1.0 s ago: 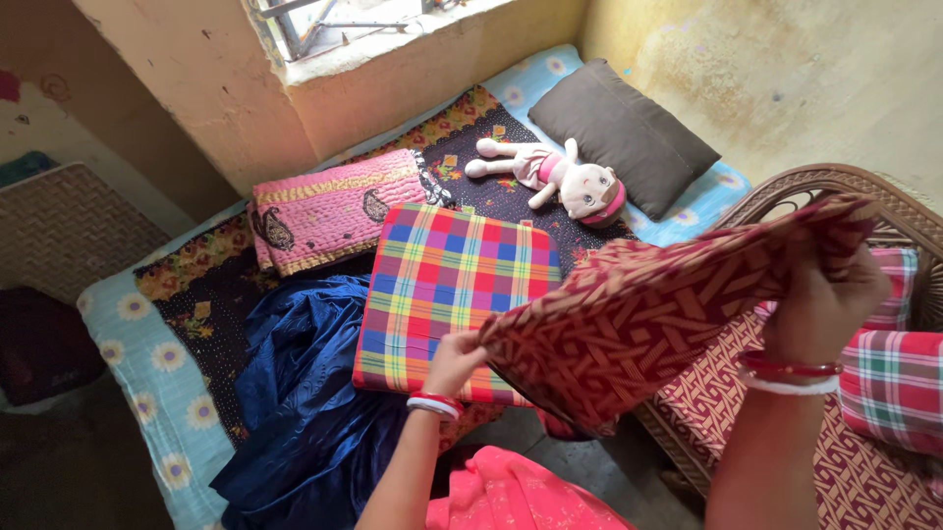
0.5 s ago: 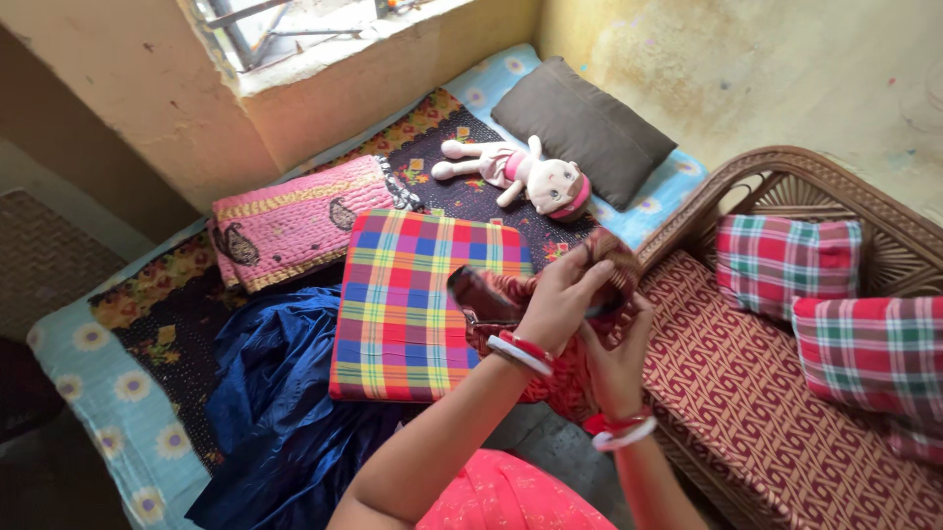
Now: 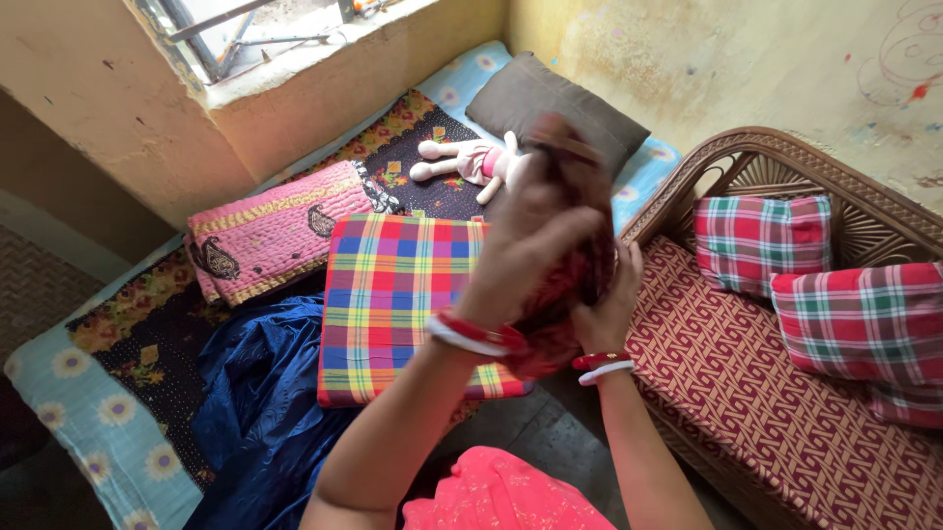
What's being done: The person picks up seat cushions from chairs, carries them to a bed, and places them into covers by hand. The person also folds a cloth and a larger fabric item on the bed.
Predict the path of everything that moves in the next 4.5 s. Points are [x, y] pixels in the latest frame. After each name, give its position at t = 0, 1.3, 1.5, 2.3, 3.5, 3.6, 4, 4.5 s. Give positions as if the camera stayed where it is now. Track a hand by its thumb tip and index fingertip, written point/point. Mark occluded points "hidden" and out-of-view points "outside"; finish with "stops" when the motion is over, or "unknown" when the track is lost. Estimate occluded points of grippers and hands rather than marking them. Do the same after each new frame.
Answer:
maroon and tan patterned cushion cover: [572, 250] [426, 198] [410, 268] [406, 314] [503, 250] [472, 264] [342, 257] [370, 243]
left hand: [595, 226]/[577, 152] [216, 232]/[204, 225] [299, 380]/[299, 368] [382, 393]/[373, 368] [368, 236]/[378, 203] [315, 234]/[319, 211] [269, 76]/[267, 66] [339, 278]/[301, 260]
right hand: [583, 270]/[639, 243] [630, 189]/[638, 163] [571, 307]/[562, 285] [412, 417]/[389, 389] [673, 216]/[656, 199] [635, 218]/[622, 197] [515, 221]/[505, 199] [478, 294]/[488, 292]

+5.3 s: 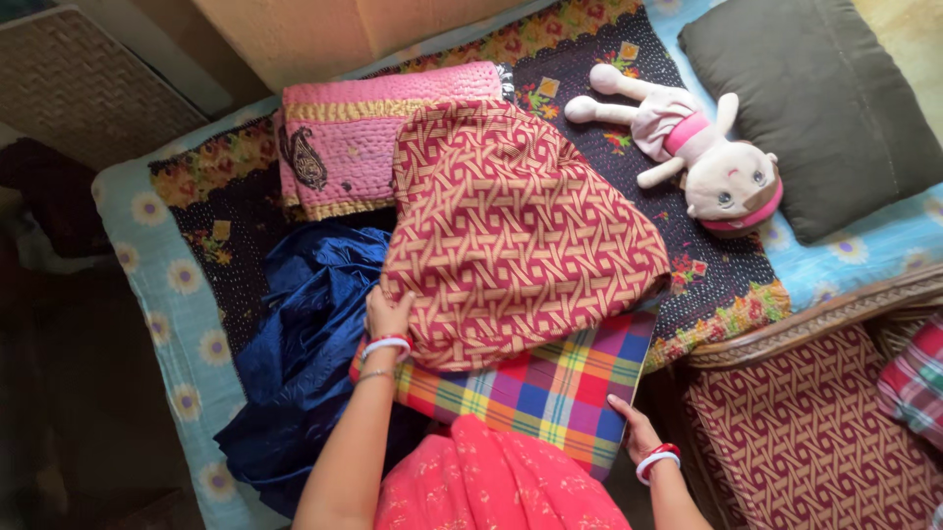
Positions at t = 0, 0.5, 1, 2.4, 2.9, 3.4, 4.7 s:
maroon and tan patterned cushion cover: [508, 238] [508, 239] [452, 176] stops
multicolour plaid seat cushion: [530, 386] [683, 472] outside outside [569, 466] [467, 315] [470, 206]
left hand: [414, 294]/[389, 286] [409, 303]/[387, 301] [594, 501]/[608, 489] [425, 444]/[429, 416] [472, 426]/[456, 390] [534, 312]/[517, 317] [527, 313]/[516, 307]
right hand: [607, 386]/[595, 394] [781, 511]/[786, 498] outside [723, 458]/[707, 436] [721, 387]/[721, 346] [647, 285]/[647, 267] [573, 308]/[644, 258]

